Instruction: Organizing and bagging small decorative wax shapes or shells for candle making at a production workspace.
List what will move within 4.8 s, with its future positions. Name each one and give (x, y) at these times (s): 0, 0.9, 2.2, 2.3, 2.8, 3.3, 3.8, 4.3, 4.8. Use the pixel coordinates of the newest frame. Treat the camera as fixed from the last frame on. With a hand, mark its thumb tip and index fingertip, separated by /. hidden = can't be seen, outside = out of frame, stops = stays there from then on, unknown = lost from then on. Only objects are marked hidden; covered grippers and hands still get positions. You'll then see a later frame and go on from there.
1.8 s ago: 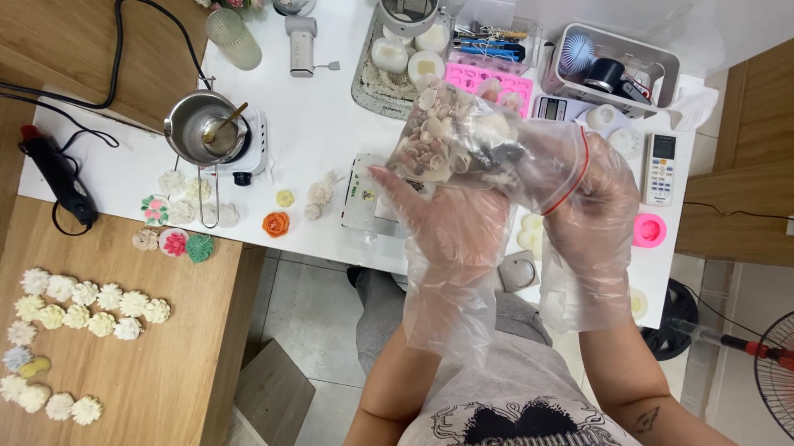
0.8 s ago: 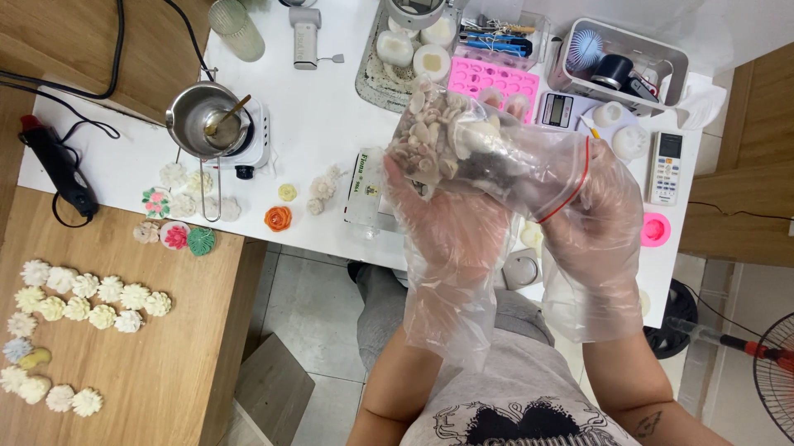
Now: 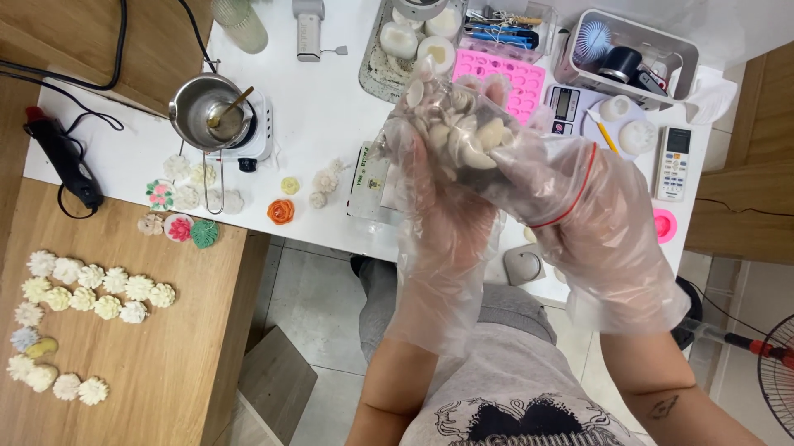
clear zip bag of shells: (489, 151) (496, 170) (520, 169) (526, 170) (549, 187) (565, 191) (572, 187) (586, 183) (567, 161)
left hand: (404, 138)/(452, 85) (371, 168)/(462, 102) (450, 135)/(520, 122) (461, 137)/(532, 121) (488, 144)/(571, 139) (510, 136)/(594, 149) (517, 137)/(602, 152) (523, 142)/(587, 134) (504, 155)/(519, 82)
right hand: (536, 200)/(504, 157) (519, 210)/(549, 190) (590, 203)/(605, 210) (581, 193)/(604, 201) (605, 228)/(626, 209) (624, 241)/(600, 194) (590, 241)/(604, 209) (612, 228)/(681, 181) (643, 159)/(680, 156)

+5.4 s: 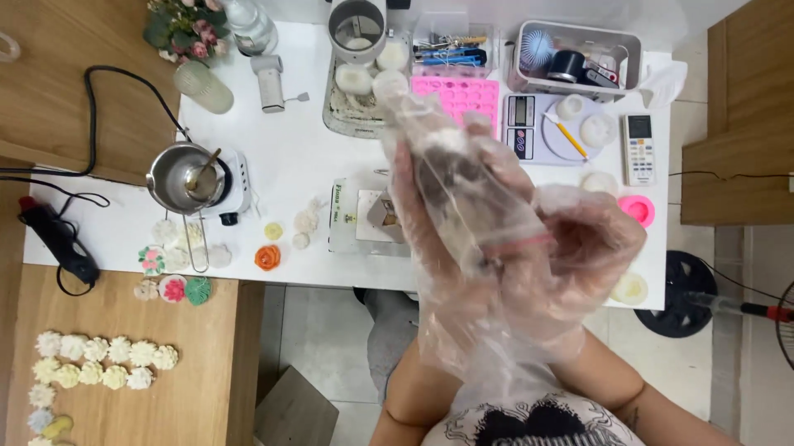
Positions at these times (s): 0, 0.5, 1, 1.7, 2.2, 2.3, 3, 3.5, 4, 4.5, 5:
clear zip bag of shells: (469, 192) (451, 158) (450, 157) (477, 161) (470, 165) (467, 174) (479, 187) (463, 159) (458, 155) (473, 175) (512, 178)
left hand: (398, 172)/(449, 119) (383, 154)/(420, 98) (390, 170)/(402, 136) (373, 191)/(434, 106) (382, 170)/(440, 109) (394, 169)/(454, 117) (420, 159)/(487, 147) (414, 130)/(472, 116) (438, 161)/(453, 136) (440, 163)/(492, 139) (489, 152)/(547, 166)
right hand: (526, 229)/(584, 211) (523, 180)/(548, 175) (551, 193)/(577, 164) (572, 205)/(576, 161) (549, 197)/(547, 177) (547, 193)/(535, 184) (557, 209)/(580, 219) (517, 211)/(497, 175) (474, 259)/(444, 210) (623, 122)/(631, 77) (561, 124)/(518, 114)

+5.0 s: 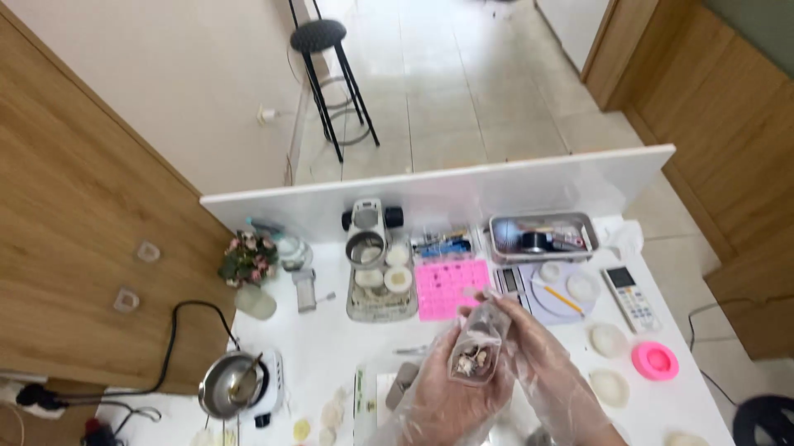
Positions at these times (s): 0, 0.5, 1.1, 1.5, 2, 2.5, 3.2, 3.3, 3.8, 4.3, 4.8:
clear zip bag of shells: (479, 341) (485, 322) (508, 327) (519, 322) (533, 319) (552, 315) (553, 320) (551, 321) (556, 335) (555, 332) (577, 326)
handful of seashells and small brown cones: hidden hidden (446, 366) (448, 364) (464, 372) (482, 370) (477, 381) (474, 376) (477, 381) (480, 385) (482, 384)
left hand: (455, 323)/(497, 328) (426, 330)/(450, 311) (418, 335)/(435, 312) (423, 330)/(444, 301) (447, 332)/(468, 305) (455, 340)/(481, 316) (458, 346)/(482, 322) (453, 343)/(478, 320) (461, 343)/(491, 323) (459, 346)/(486, 329) (462, 354)/(487, 333)
right hand: (502, 295)/(472, 291) (505, 277)/(499, 277) (521, 306)/(537, 291) (557, 289)/(539, 283) (556, 299)/(571, 270) (583, 304)/(584, 272) (598, 296)/(577, 279) (593, 299)/(574, 285) (581, 315)/(611, 286) (585, 330)/(605, 299) (626, 315)/(606, 287)

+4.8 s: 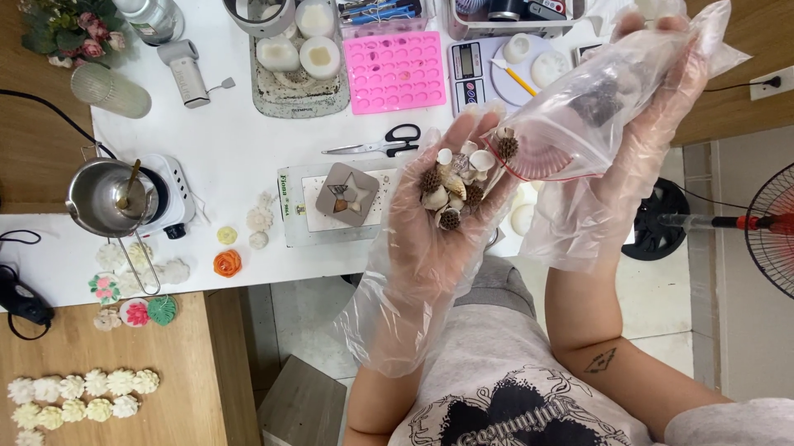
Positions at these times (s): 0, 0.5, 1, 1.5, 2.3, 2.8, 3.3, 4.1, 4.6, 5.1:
clear zip bag of shells: (598, 105) (606, 113) (587, 136) (580, 134) (589, 113) (600, 98) (594, 106) (581, 110) (590, 117) (594, 114)
left hand: (430, 148)/(469, 116) (431, 153)/(466, 112) (420, 138)/(454, 126) (418, 139)/(455, 118) (413, 139)/(446, 107) (425, 138)/(460, 105) (432, 140)/(453, 103) (447, 143)/(475, 130) stops
right hand: (692, 87)/(667, 41) (705, 97)/(686, 51) (634, 140)/(714, 72) (682, 121)/(703, 62) (686, 85)/(662, 50) (697, 80)/(672, 33) (686, 79)/(662, 48) (652, 89)/(683, 34) (651, 123)/(680, 67) (698, 101)/(721, 46)

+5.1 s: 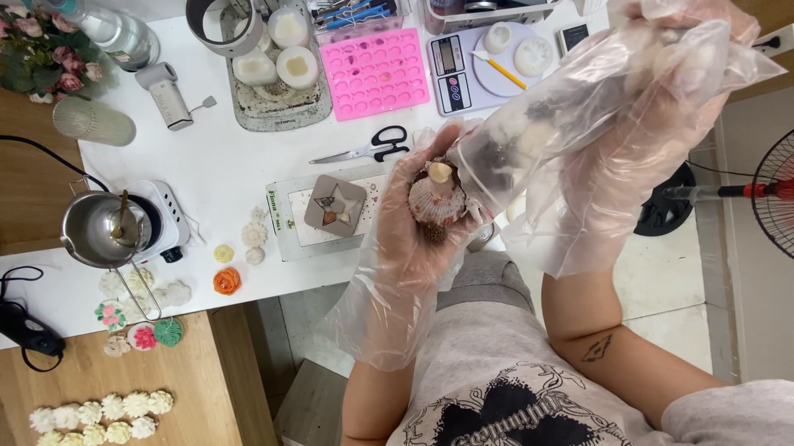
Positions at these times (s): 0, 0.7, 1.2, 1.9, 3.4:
clear zip bag of shells: (568, 111) (571, 104) (577, 109) (585, 118) (595, 119)
handful of seashells and small brown cones: (438, 201) (440, 198) (438, 200) (455, 208) (471, 199)
left hand: (420, 148)/(453, 129) (424, 151)/(460, 129) (423, 152)/(458, 130) (435, 159)/(472, 137) (447, 160)/(475, 141)
right hand: (670, 95)/(694, 30) (693, 58)/(683, 10) (732, 42)/(643, 34) (746, 27)/(677, 35) (713, 53)/(676, 33)

